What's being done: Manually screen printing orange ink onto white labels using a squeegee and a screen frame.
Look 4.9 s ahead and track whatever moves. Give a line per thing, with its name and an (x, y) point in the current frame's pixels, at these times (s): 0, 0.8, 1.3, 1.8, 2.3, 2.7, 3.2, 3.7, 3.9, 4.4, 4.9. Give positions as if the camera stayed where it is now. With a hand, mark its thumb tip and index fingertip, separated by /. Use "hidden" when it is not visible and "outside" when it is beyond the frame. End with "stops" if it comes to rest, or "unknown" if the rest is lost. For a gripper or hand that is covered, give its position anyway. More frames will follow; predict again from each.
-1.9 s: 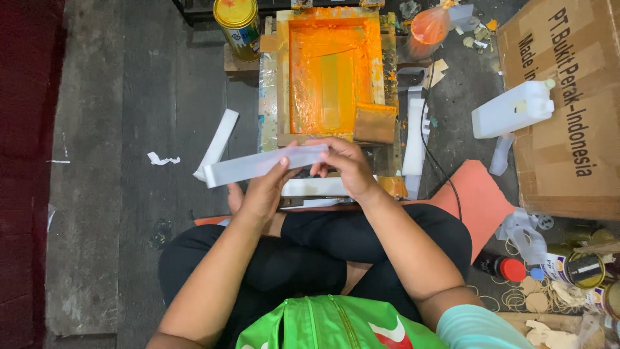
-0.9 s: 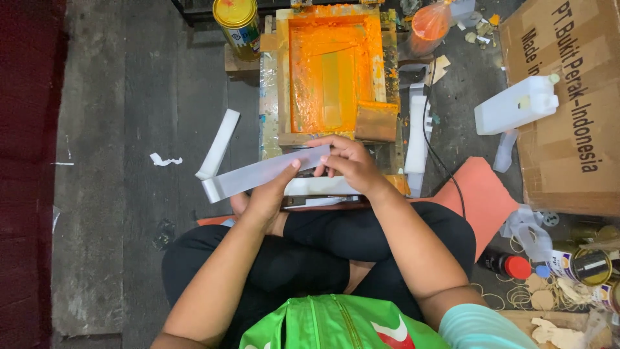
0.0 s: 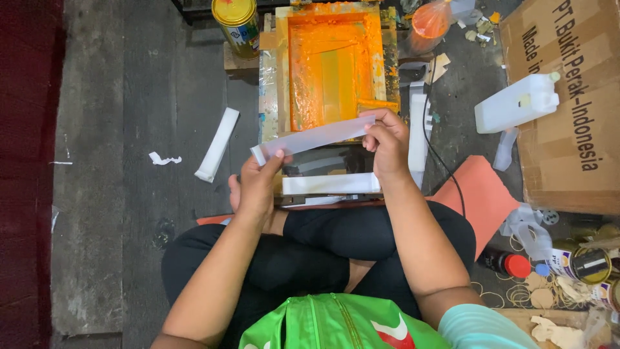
translucent white label strip: (313, 138) (314, 136) (323, 137) (327, 133) (344, 156) (351, 163) (354, 161) (346, 158) (345, 156) (334, 152) (308, 147)
left hand: (282, 153)/(281, 149) (265, 152)/(263, 143) (264, 154)/(269, 140) (274, 153)/(268, 140) (291, 162)/(286, 143) (304, 164)/(303, 162) (306, 165)/(302, 168) (300, 160)/(297, 165) (293, 158)/(291, 162) (280, 152)/(279, 156) (255, 150)/(258, 155)
right hand: (368, 127)/(360, 116) (369, 125)/(361, 120) (383, 124)/(370, 123) (372, 124)/(375, 94) (310, 163)/(300, 141) (301, 168)/(292, 155) (305, 165)/(294, 161) (313, 158)/(298, 152) (315, 156)/(299, 147) (329, 147)/(314, 139) (343, 139)/(329, 131)

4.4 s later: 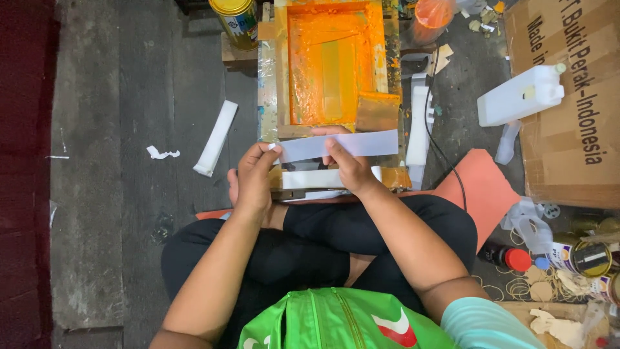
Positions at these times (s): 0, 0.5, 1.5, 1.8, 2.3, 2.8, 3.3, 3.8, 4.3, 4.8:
translucent white label strip: (334, 145) (308, 141) (282, 138) (276, 132) (269, 151) (274, 163) (275, 156) (298, 132) (281, 142) (209, 149)
left hand: (279, 146)/(278, 150) (254, 143)/(257, 149) (228, 140)/(234, 145) (212, 138)/(229, 138) (274, 152)/(283, 128) (306, 164)/(298, 159) (300, 147)/(289, 151) (266, 135)/(270, 134) (235, 137)/(233, 132) (182, 157)/(180, 148)
right hand: (329, 141)/(314, 133) (344, 133)/(330, 124) (342, 126)/(336, 115) (338, 126)/(331, 117) (319, 142)/(312, 132) (302, 167)/(297, 149) (311, 158)/(304, 138) (347, 126)/(343, 109) (330, 145)/(328, 133) (247, 147)/(237, 148)

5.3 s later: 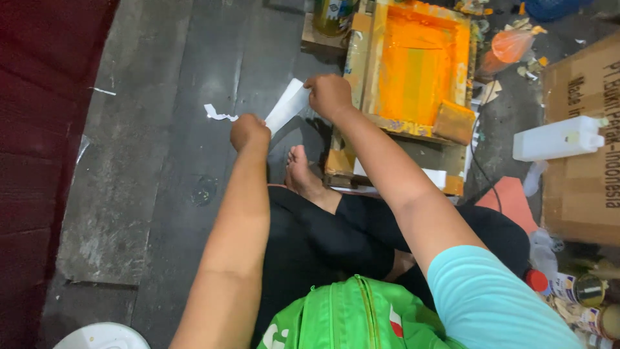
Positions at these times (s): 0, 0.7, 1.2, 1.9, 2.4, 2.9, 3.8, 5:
left hand: (261, 126)/(262, 127) (266, 138)/(257, 126) (266, 144)/(255, 126) (263, 143)/(254, 129) (263, 140)/(256, 126) (267, 139)/(257, 127) (277, 130)/(256, 119) (392, 193)/(396, 146)
right hand: (313, 92)/(307, 88) (295, 92)/(292, 82) (295, 99)/(292, 82) (296, 108)/(291, 80) (294, 109)/(289, 84) (295, 107)/(291, 85) (286, 89)/(282, 61) (424, 191)/(429, 151)

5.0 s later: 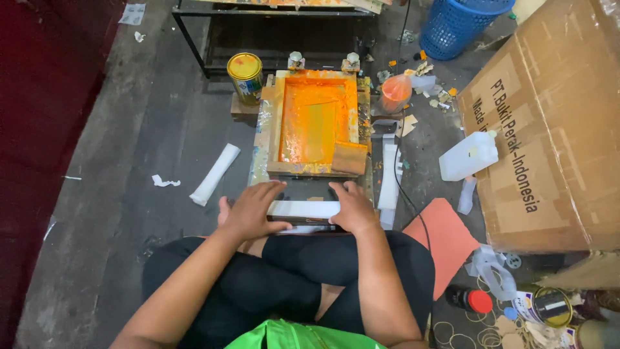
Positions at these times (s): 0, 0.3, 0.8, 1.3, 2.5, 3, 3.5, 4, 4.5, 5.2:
translucent white label strip: hidden hidden hidden hidden hidden hidden (301, 206) (300, 193) (295, 177) (298, 176)
left hand: (289, 226)/(286, 185) (289, 223)/(287, 190) (288, 218)/(285, 200) (288, 218)/(284, 201) (286, 218)/(284, 200) (286, 219)/(285, 200) (289, 215)/(286, 196) (284, 204)/(283, 182) (258, 175)/(269, 169) (252, 173)/(262, 178)
right hand: (331, 222)/(331, 185) (336, 218)/(335, 190) (335, 215)/(330, 198) (333, 215)/(329, 204) (332, 216)/(329, 204) (332, 216)/(329, 205) (328, 216)/(330, 203) (324, 203)/(325, 186) (320, 184)/(322, 168) (337, 179)/(350, 162)

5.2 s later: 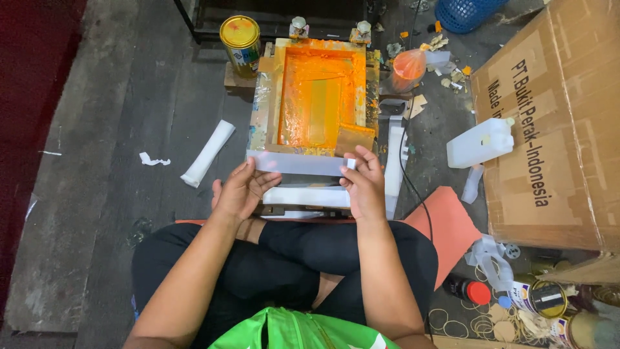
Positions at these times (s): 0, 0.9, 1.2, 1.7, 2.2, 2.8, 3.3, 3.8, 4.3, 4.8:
translucent white label strip: (300, 164) (311, 163) (328, 181) (333, 186) (337, 187) (331, 186) (310, 179) (289, 174) (273, 169) (269, 169)
left hand: (250, 160)/(261, 165) (257, 162)/(273, 164) (275, 171)/(292, 176) (290, 178)/(304, 181) (296, 184)/(307, 186) (286, 179)/(295, 182) (267, 170)/(272, 172) (242, 165)/(243, 163) (228, 160)/(230, 155) (223, 157)/(246, 143)
right hand: (343, 169)/(357, 149) (345, 169)/(341, 152) (309, 180)/(311, 162) (301, 182)/(299, 165) (299, 183)/(296, 170) (305, 180)/(300, 169) (309, 179)/(304, 167) stops

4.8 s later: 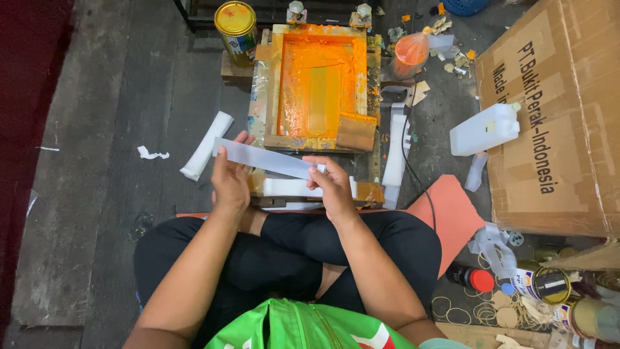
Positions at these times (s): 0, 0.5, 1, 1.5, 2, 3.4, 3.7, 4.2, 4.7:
translucent white label strip: (268, 160) (262, 167) (257, 173) (259, 174) (262, 168) (291, 150) (292, 150) (293, 156) (298, 150)
left hand: (221, 149)/(244, 134) (269, 168)/(291, 146) (301, 172)/(306, 166) (300, 174)/(298, 179) (289, 167)/(287, 165) (242, 146)/(240, 140) (241, 148)/(238, 143) (242, 150)/(236, 155) (231, 157)/(244, 150)
right hand: (312, 168)/(306, 157) (305, 174)/(296, 163) (297, 181)/(287, 167) (296, 183)/(285, 166) (304, 176)/(294, 161) (335, 159)/(334, 143) (336, 157)/(333, 143) (337, 157)/(333, 160) (354, 162)/(350, 151)

